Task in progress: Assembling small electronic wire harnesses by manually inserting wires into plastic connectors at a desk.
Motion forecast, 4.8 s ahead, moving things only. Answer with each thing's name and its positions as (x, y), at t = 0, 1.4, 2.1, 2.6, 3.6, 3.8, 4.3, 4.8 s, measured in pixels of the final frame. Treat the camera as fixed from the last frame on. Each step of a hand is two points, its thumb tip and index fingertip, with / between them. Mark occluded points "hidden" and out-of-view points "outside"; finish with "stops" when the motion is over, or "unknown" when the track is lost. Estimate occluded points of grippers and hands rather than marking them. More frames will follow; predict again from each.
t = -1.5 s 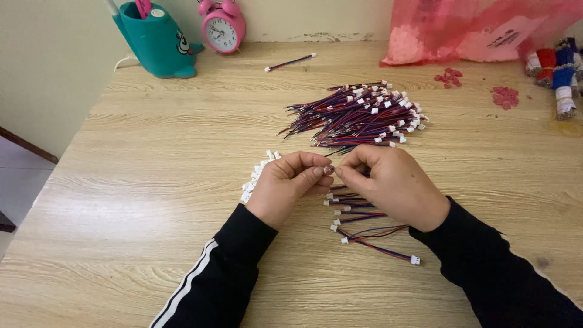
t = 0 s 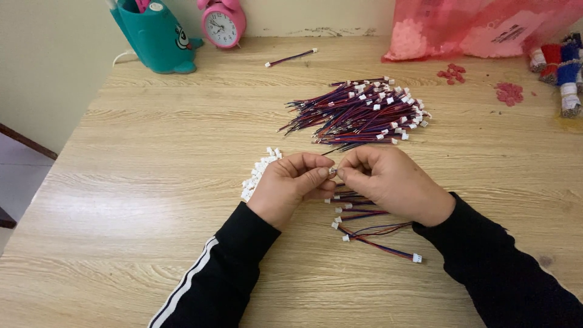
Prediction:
right hand: (340, 174)/(340, 177) (337, 171)/(335, 176) (340, 171)/(338, 175) (339, 170)/(331, 160) (340, 167)/(335, 164) (342, 167)/(336, 171) (342, 171)/(339, 175) (345, 167)/(343, 168)

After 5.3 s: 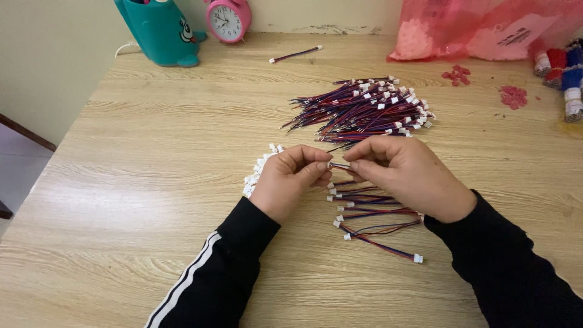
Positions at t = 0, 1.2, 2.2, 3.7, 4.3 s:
right hand: (356, 165)/(344, 159) (351, 165)/(346, 169) (347, 172)/(347, 172) (347, 164)/(346, 168) (346, 166)/(342, 171)

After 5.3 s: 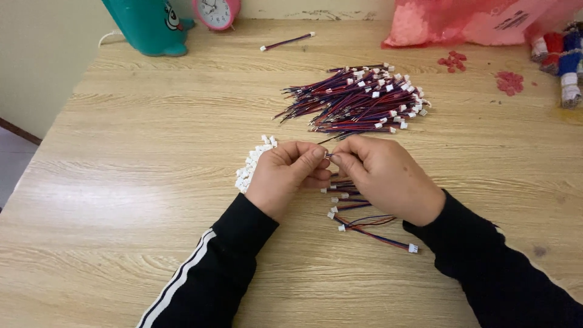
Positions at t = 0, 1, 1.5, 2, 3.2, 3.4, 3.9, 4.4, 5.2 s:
red, blue and black wire harness: (335, 158) (345, 157) (339, 153) (346, 160) (341, 185) stops
small white plastic connector: (326, 154) (328, 154) (324, 152) (330, 159) (318, 188) stops
red, blue and black wire harness: hidden hidden hidden hidden (370, 102) (350, 120) (330, 150) (320, 161) (349, 151)
left hand: (321, 151)/(325, 155) (323, 152)/(327, 159) (320, 148)/(325, 153) (325, 154)/(328, 159) (314, 145)/(324, 134) (316, 143)/(324, 131) (338, 160)/(331, 141) (335, 162)/(336, 163) (313, 157)/(314, 166)
right hand: (340, 154)/(334, 162) (334, 161)/(334, 165) (332, 160)/(332, 162) (338, 162)/(332, 163) (401, 117)/(394, 116) (381, 125)/(371, 127) (350, 156)/(344, 121) (340, 160)/(332, 150) (375, 140)/(380, 132)

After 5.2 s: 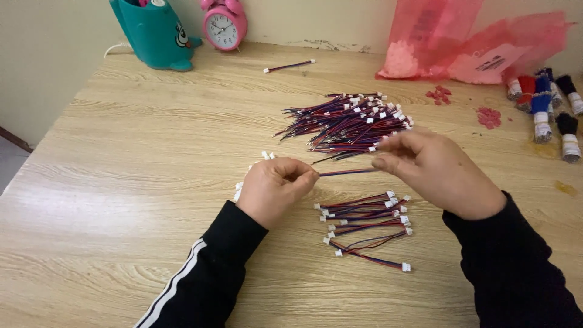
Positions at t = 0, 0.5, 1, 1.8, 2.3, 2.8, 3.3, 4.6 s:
red, blue and black wire harness: (347, 171) (333, 178) (336, 171) (332, 171) (328, 163) stops
left hand: (313, 175)/(313, 183) (323, 178)/(327, 182) (325, 173)/(325, 171) (322, 168)/(325, 169) (320, 164)/(322, 164) stops
right hand: (373, 162)/(376, 155) (336, 178)/(333, 181) (342, 171)/(338, 178) (339, 169)/(335, 173) (331, 163)/(325, 162) (335, 162)/(331, 164) (331, 165)/(328, 167) (336, 164)/(332, 165)

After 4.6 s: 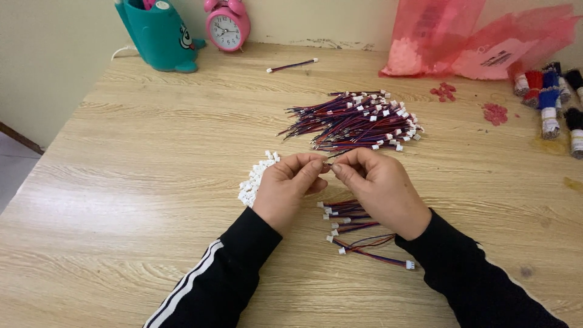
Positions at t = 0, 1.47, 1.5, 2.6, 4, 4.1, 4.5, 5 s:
small white plastic connector: hidden hidden hidden hidden hidden hidden (275, 152) (315, 176)
left hand: (320, 163)/(325, 160) (325, 168)/(325, 168) (325, 168)/(325, 168) (319, 168)/(320, 168) (267, 156)/(268, 150) (266, 159)/(269, 153) (272, 153)/(271, 147) (311, 175)/(319, 169)
right hand: (339, 164)/(335, 165) (339, 166)/(333, 167) (339, 167)/(333, 167) (333, 174)/(326, 170) (344, 168)/(347, 180) (345, 170)/(346, 180) (343, 169)/(340, 174) (343, 176)/(337, 186)

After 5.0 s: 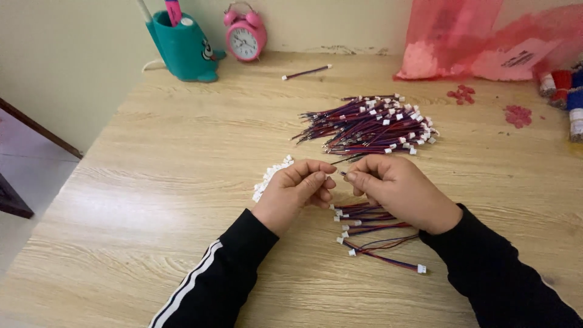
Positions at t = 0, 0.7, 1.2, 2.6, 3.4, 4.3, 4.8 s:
red, blue and black wire harness: (348, 176) (343, 187) stops
small white plastic connector: (326, 176) (329, 182) (331, 186) (334, 187) (333, 189) (334, 182) (336, 184)
left hand: (323, 174)/(331, 169) (322, 177)/(333, 176) (325, 180)/(337, 179) (327, 182)/(336, 180) (326, 181)/(336, 182) (326, 177)/(333, 175) (331, 182)/(335, 186)
right hand: (353, 175)/(348, 185) (351, 188)/(348, 195) (349, 187)/(350, 194) (352, 188)/(353, 197) (350, 190)/(351, 198) (348, 185)/(348, 191) (347, 190)/(348, 195)

